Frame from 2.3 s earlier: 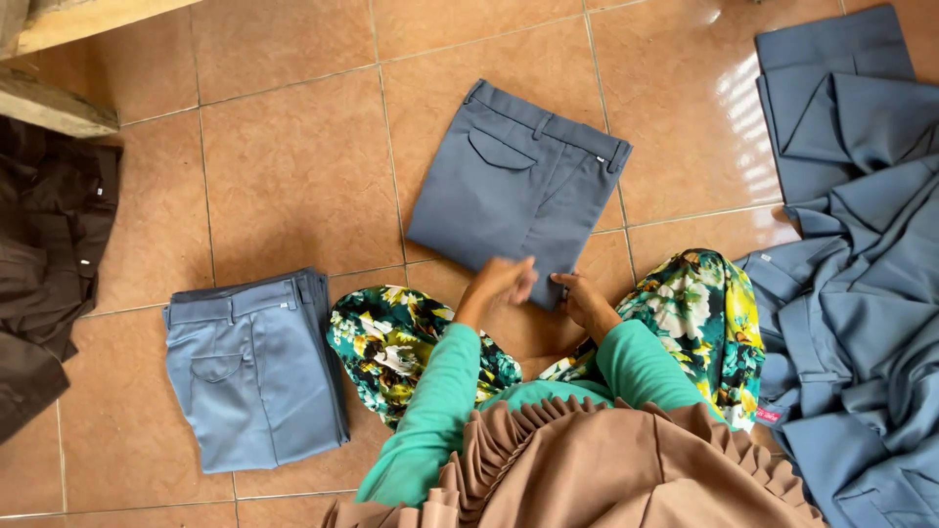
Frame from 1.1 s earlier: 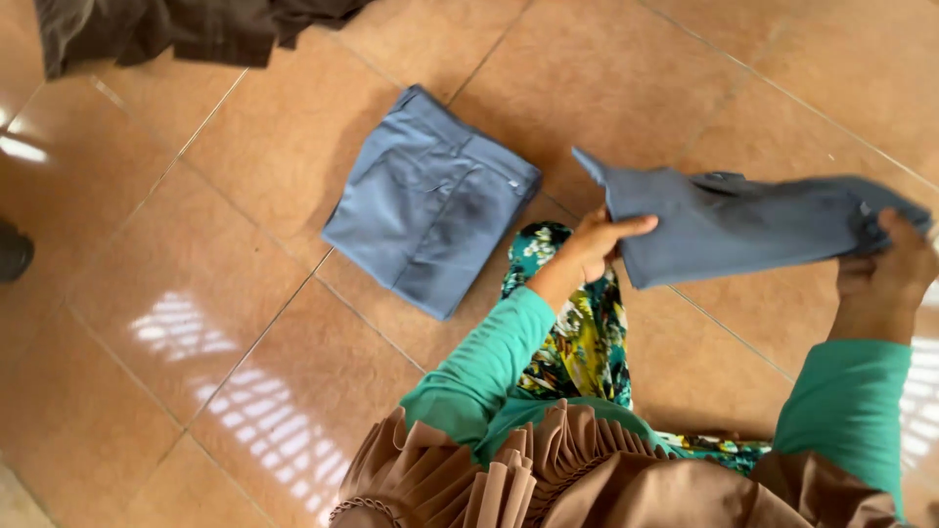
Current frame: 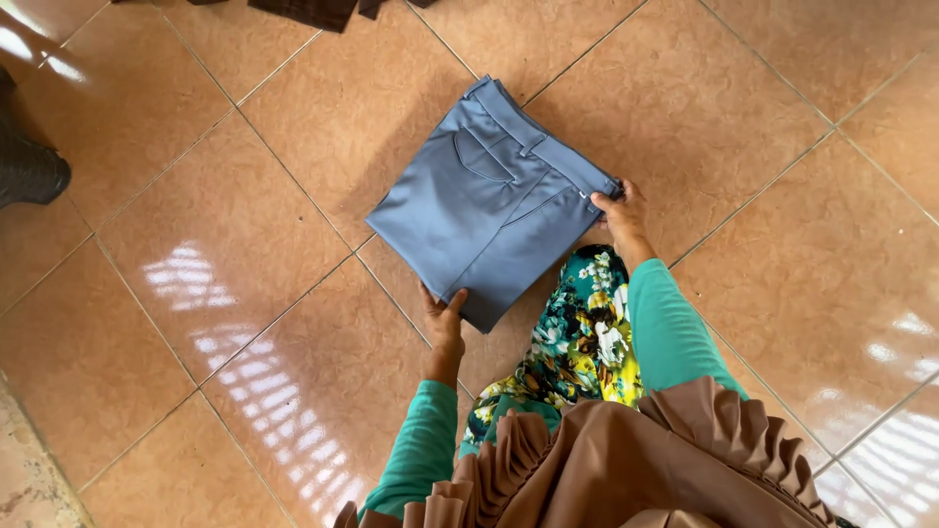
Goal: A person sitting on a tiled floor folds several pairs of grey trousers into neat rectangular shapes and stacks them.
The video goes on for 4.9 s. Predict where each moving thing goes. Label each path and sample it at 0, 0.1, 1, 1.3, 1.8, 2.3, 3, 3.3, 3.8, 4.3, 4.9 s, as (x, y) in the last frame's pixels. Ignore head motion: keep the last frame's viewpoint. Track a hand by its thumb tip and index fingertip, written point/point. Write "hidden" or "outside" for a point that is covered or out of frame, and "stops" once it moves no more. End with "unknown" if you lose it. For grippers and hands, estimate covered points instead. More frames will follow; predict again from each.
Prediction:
grey trousers: (489, 205) (487, 203) (769, 324) stops
left hand: (462, 288)/(417, 278) (447, 287)/(406, 285) (552, 223)/(544, 187) (609, 218)/(617, 185) (699, 258)/(712, 231) (803, 378)/(815, 356) outside outside outside outside outside
right hand: (592, 193)/(616, 178) (593, 196)/(615, 181) (561, 223)/(567, 179) (615, 224)/(636, 184) (712, 272)/(742, 243) (820, 406)/(865, 400) outside outside outside outside outside

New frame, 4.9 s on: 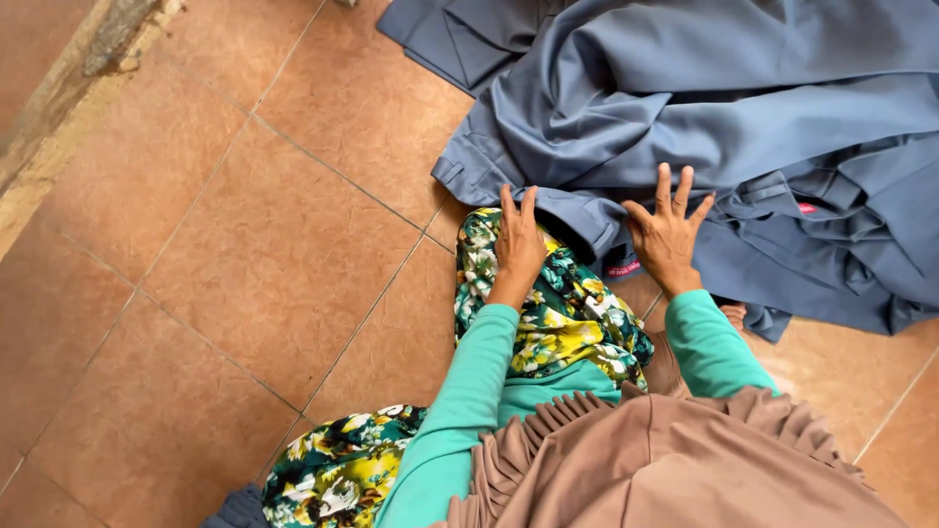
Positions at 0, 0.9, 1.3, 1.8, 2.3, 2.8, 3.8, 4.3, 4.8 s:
grey trousers: (660, 103) (492, 202) (521, 201) (479, 220) (473, 235) (485, 211) (372, 247) (341, 250) (349, 299)
left hand: (536, 234)/(533, 189) (398, 335)/(411, 345) (430, 348)/(422, 346) (440, 346)/(440, 363) (420, 349)/(415, 355) (370, 328)/(373, 314) (225, 395)/(211, 392) (232, 397)/(211, 391) (265, 469)/(228, 492)

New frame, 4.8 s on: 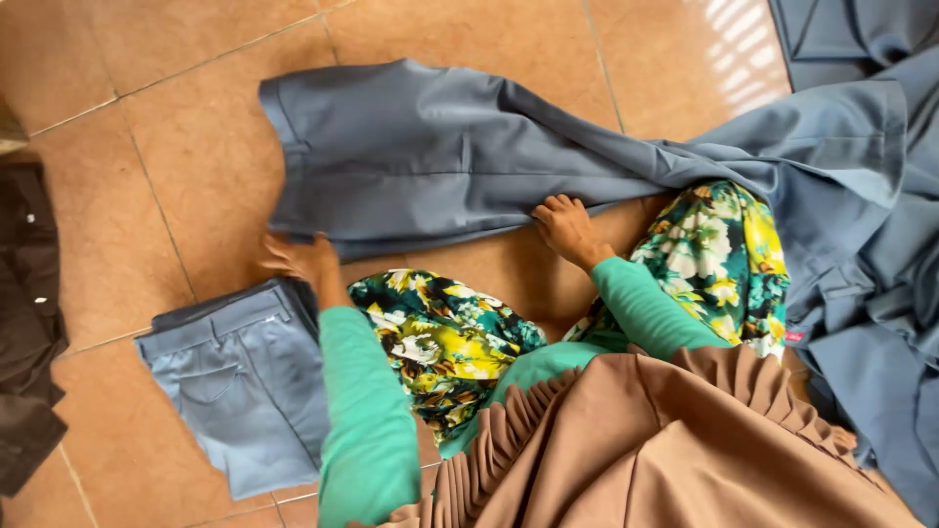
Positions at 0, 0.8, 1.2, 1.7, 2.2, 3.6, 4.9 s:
grey trousers: (528, 154) (484, 161) (441, 169) (435, 166) (440, 159) (422, 159) (437, 164)
left hand: (316, 239)/(274, 234) (359, 211)/(378, 209) (246, 235)/(268, 231) (305, 232)/(317, 239) (295, 242)/(312, 239) (273, 223)/(293, 228) (279, 239)/(296, 238)
right hand: (537, 222)/(539, 214) (525, 205)/(524, 204) (526, 223)/(507, 210) (610, 208)/(617, 189) (625, 88)/(646, 65) (548, 215)/(550, 204) (659, 115)/(659, 107)

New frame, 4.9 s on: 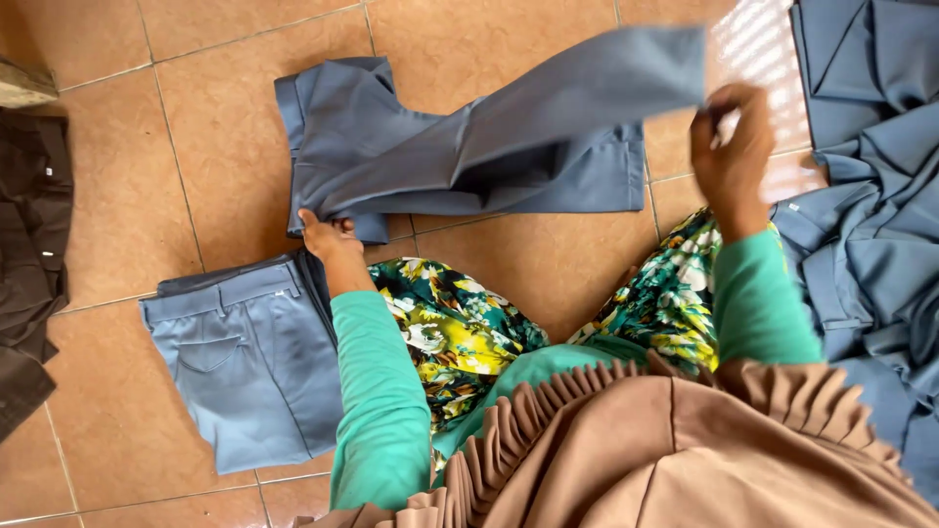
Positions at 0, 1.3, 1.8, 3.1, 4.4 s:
grey trousers: (469, 147) (481, 166) (466, 148) (472, 162) (465, 165)
left hand: (299, 211)/(314, 213) (363, 197)/(379, 205) (289, 212)/(299, 227) (472, 233)/(453, 207) (441, 232)/(419, 207)
right hand: (702, 112)/(704, 104) (722, 125)/(734, 117) (672, 143)/(680, 135) (628, 179)/(637, 179) (635, 200)/(673, 181)

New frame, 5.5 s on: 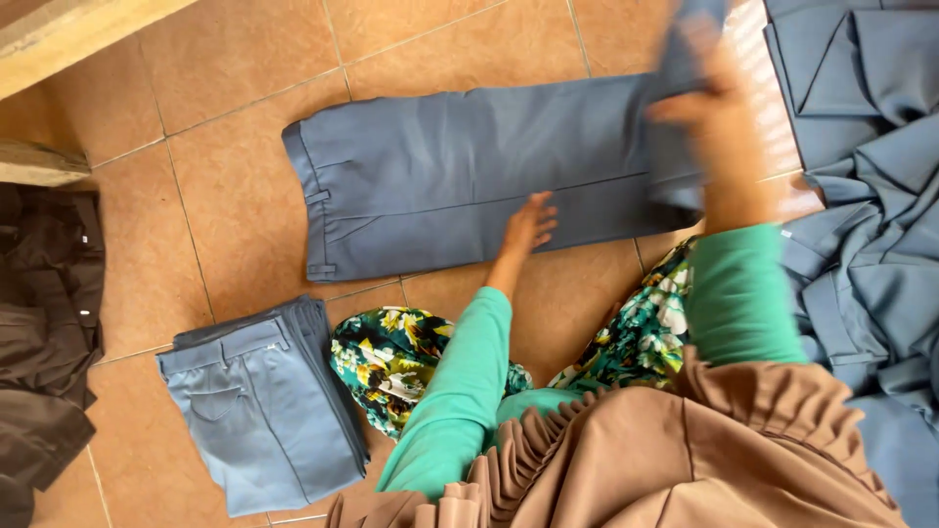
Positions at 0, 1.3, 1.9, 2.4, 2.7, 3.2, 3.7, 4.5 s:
grey trousers: (506, 173) (571, 180) (529, 196) (523, 197) (476, 231) (499, 184) (496, 196) (343, 272)
left hand: (536, 200)/(549, 196) (561, 240)/(564, 226) (482, 254)/(469, 255) (499, 268)/(476, 270) (451, 283)/(454, 277) (507, 224)/(504, 204) (502, 265)/(493, 269) (316, 344)/(316, 328)
right hand: (662, 127)/(679, 33) (684, 120)/(695, 122) (565, 277)/(574, 221) (570, 293)/(572, 226) (565, 289)/(546, 247) (547, 272)/(546, 261) (531, 285)/(533, 276) (419, 127)/(415, 118)

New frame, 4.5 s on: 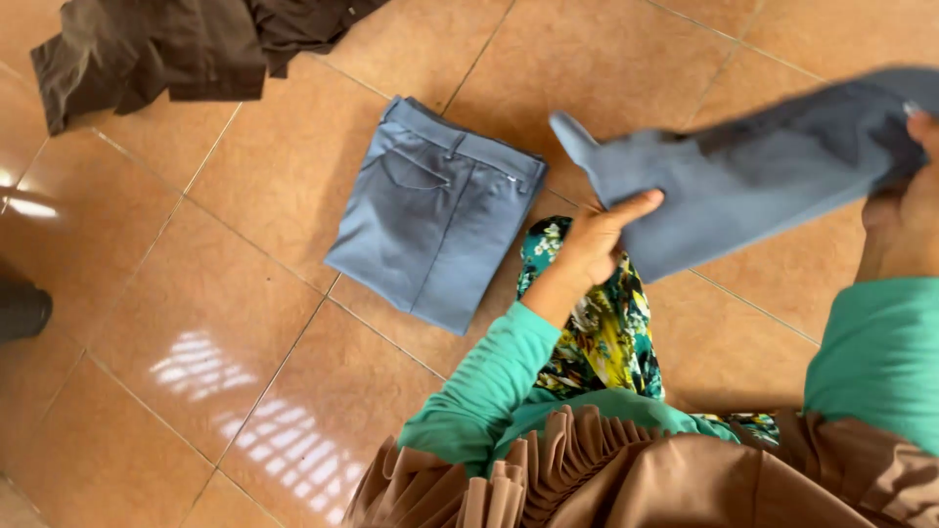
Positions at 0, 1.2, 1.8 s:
grey trousers: (748, 176) (419, 200) (411, 190)
left hand: (650, 205)/(651, 194) (416, 281)/(382, 280) (418, 246)/(392, 229)
right hand: (920, 129)/(907, 118) (505, 163)/(530, 142) (499, 170)/(501, 127)

